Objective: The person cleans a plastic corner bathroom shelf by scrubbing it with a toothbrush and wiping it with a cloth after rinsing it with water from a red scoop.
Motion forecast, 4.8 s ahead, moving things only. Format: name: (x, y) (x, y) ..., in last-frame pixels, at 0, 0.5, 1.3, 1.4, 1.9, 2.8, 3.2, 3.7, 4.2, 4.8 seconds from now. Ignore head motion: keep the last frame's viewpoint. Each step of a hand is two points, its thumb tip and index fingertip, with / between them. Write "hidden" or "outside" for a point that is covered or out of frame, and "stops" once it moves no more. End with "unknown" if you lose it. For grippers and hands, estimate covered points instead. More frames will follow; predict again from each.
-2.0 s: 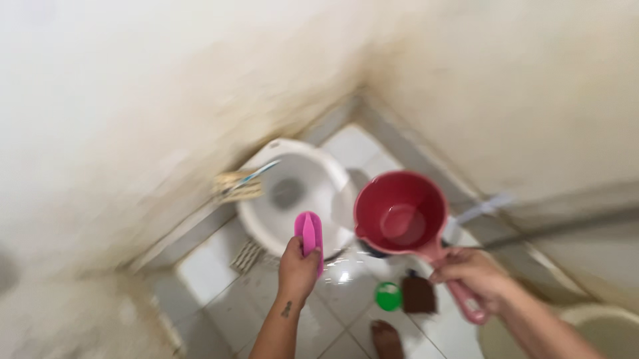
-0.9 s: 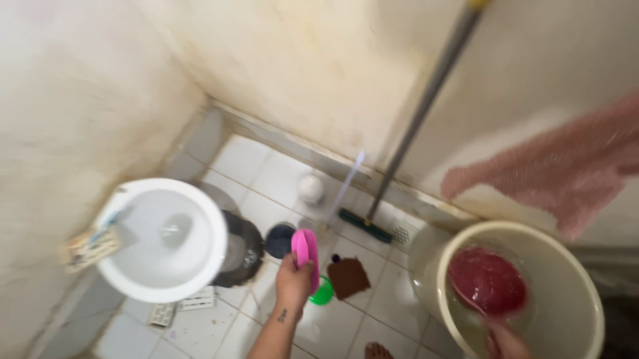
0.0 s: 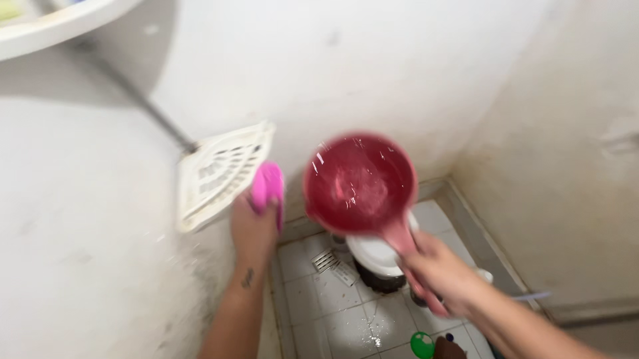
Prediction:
red plastic water scoop: (360, 184) (239, 95) (229, 93) (240, 94) (224, 126) (230, 270) (251, 262) (250, 264) (218, 238) (208, 233)
pink scrub brush: (268, 191) (182, 155) (200, 160) (202, 161) (172, 167) (174, 192) (155, 183) (163, 204) (166, 175) (198, 159)
left hand: (273, 198)/(260, 197) (187, 154)/(179, 154) (202, 152)/(201, 146) (195, 169)/(199, 156) (145, 152)/(167, 156) (182, 311)/(178, 303) (191, 312)/(188, 302) (194, 310)/(201, 302) (156, 286)/(177, 276) (145, 281)/(164, 274)
right hand: (400, 258)/(397, 253) (267, 136)/(268, 136) (263, 104)/(265, 105) (268, 105)/(270, 106) (250, 145)/(250, 140) (188, 192)/(158, 186) (169, 201)/(170, 179) (175, 203)/(159, 191) (167, 182)/(165, 180) (215, 168)/(200, 160)

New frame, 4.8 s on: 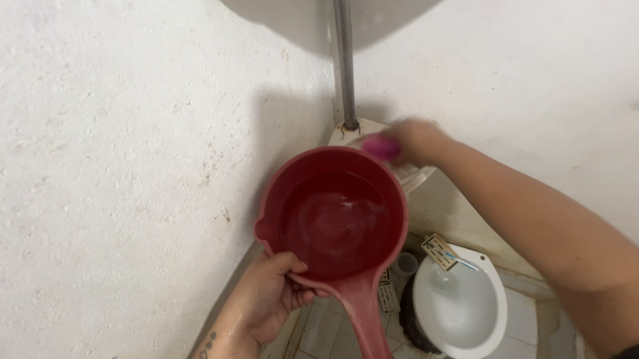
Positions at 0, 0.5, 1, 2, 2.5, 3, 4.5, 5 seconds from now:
red plastic water scoop: (334, 214) (364, 204) (413, 357) stops
pink scrub brush: (382, 149) (374, 150) (376, 147) (329, 172) (378, 150) (380, 158) (322, 172) (369, 125)
left hand: (299, 261)/(307, 255) (304, 178)/(300, 150) (381, 168)/(365, 166) (342, 204)/(323, 193) (342, 204)/(323, 192) (340, 207)/(324, 191) (335, 206)/(319, 190) (337, 206)/(326, 184)
right hand: (392, 169)/(381, 150) (369, 160)/(371, 144) (373, 160)/(375, 131) (342, 182)/(338, 159) (383, 174)/(368, 150) (390, 179)/(370, 158) (333, 185)/(326, 159) (364, 144)/(381, 131)

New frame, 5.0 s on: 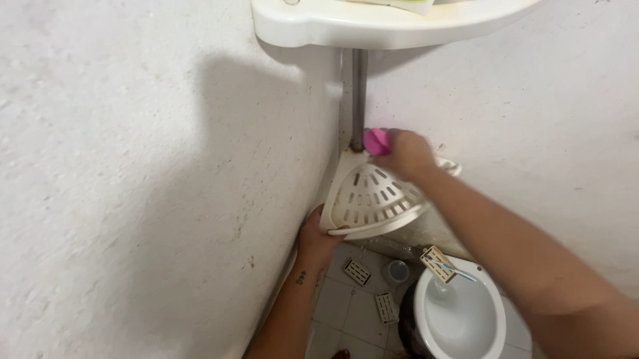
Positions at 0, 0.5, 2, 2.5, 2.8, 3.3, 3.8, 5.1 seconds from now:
pink scrub brush: (378, 144) (381, 149) (351, 211) (330, 211) (338, 211) (354, 209) (366, 181) (370, 175)
left hand: (350, 229)/(336, 204) (354, 226)/(339, 204) (319, 215)/(336, 206) (313, 217)/(340, 202) (326, 214)/(346, 202) stops
right hand: (374, 163)/(391, 148) (378, 166)/(387, 155) (356, 212)/(344, 202) (341, 215)/(326, 201) (338, 210)/(329, 197) (358, 214)/(344, 199) (359, 192)/(356, 181) (363, 186)/(370, 173)

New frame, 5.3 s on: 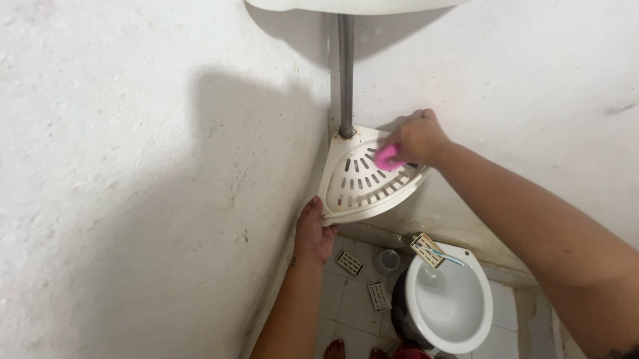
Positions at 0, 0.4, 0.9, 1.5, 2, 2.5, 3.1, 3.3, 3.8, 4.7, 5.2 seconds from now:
pink scrub brush: (389, 157) (344, 199) (389, 175) (400, 157) (384, 156) (372, 164) (323, 165) (316, 201) (334, 168) (430, 149) (356, 196)
left hand: (315, 197)/(322, 195) (312, 197)/(321, 196) (337, 195)/(342, 187) (329, 210)/(327, 209) (376, 220)/(368, 225) (321, 196)/(314, 191) (304, 205)/(322, 188) (306, 202)/(320, 188) (315, 196)/(325, 189) (321, 196)/(325, 187) (319, 193)/(325, 189)
right hand: (387, 172)/(381, 158) (346, 206)/(349, 196) (374, 192)/(380, 182) (403, 170)/(408, 160) (370, 175)/(378, 165) (364, 169)/(367, 161) (323, 187)/(319, 171) (320, 205)/(313, 188) (335, 175)/(336, 158) (422, 159)/(432, 150) (365, 203)/(366, 189)

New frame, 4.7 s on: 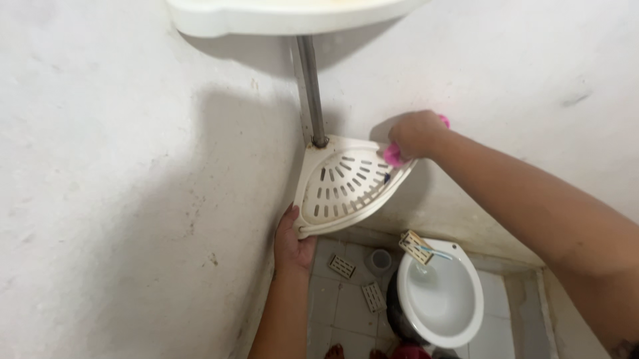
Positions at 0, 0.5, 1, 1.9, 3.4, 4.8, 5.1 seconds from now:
pink scrub brush: (401, 151) (331, 204) (358, 208) (378, 217) (307, 224) (342, 162) (373, 165)
left hand: (297, 207)/(302, 197) (296, 204)/(302, 199) (296, 203)/(307, 199) (299, 204)/(308, 199) (284, 216)/(309, 209) (285, 212)/(305, 207) (288, 210)/(306, 205)
right hand: (395, 162)/(404, 152) (341, 211)/(342, 197) (365, 217)/(376, 203) (380, 219)/(391, 209) (301, 247)/(287, 230) (335, 177)/(333, 167) (365, 185)/(376, 175)

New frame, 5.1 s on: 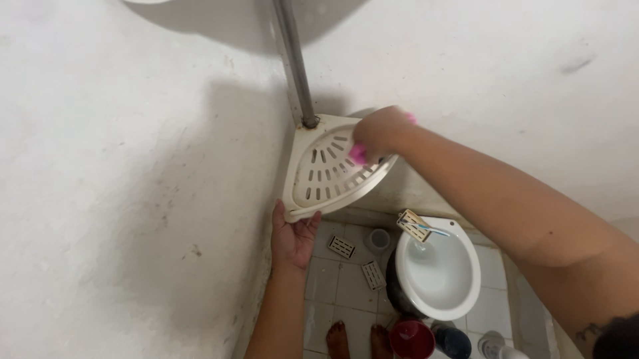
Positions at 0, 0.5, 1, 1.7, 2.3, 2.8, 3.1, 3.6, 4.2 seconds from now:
red plastic water scoop: (411, 339) (411, 339) (411, 339) (411, 339) (411, 339) (411, 339) (411, 339) (427, 358) outside
pink scrub brush: (366, 150) (350, 177) (370, 178) stops
blue and white toothbrush: (427, 228) (427, 228) (427, 228) (409, 233) (414, 273) (370, 332) (351, 338) (353, 357) outside
left hand: (278, 201)/(297, 194) (292, 222)/(331, 215) (414, 251)/(413, 249) (388, 244)/(389, 244) (405, 272)/(407, 274) (390, 327)/(393, 334) (371, 332)/(373, 341) (375, 352)/(375, 358) outside
right hand: (358, 171)/(369, 160) (362, 182)/(349, 154) (489, 241)/(485, 242) (440, 242)/(438, 231) (435, 292)/(433, 282) outside outside outside outside

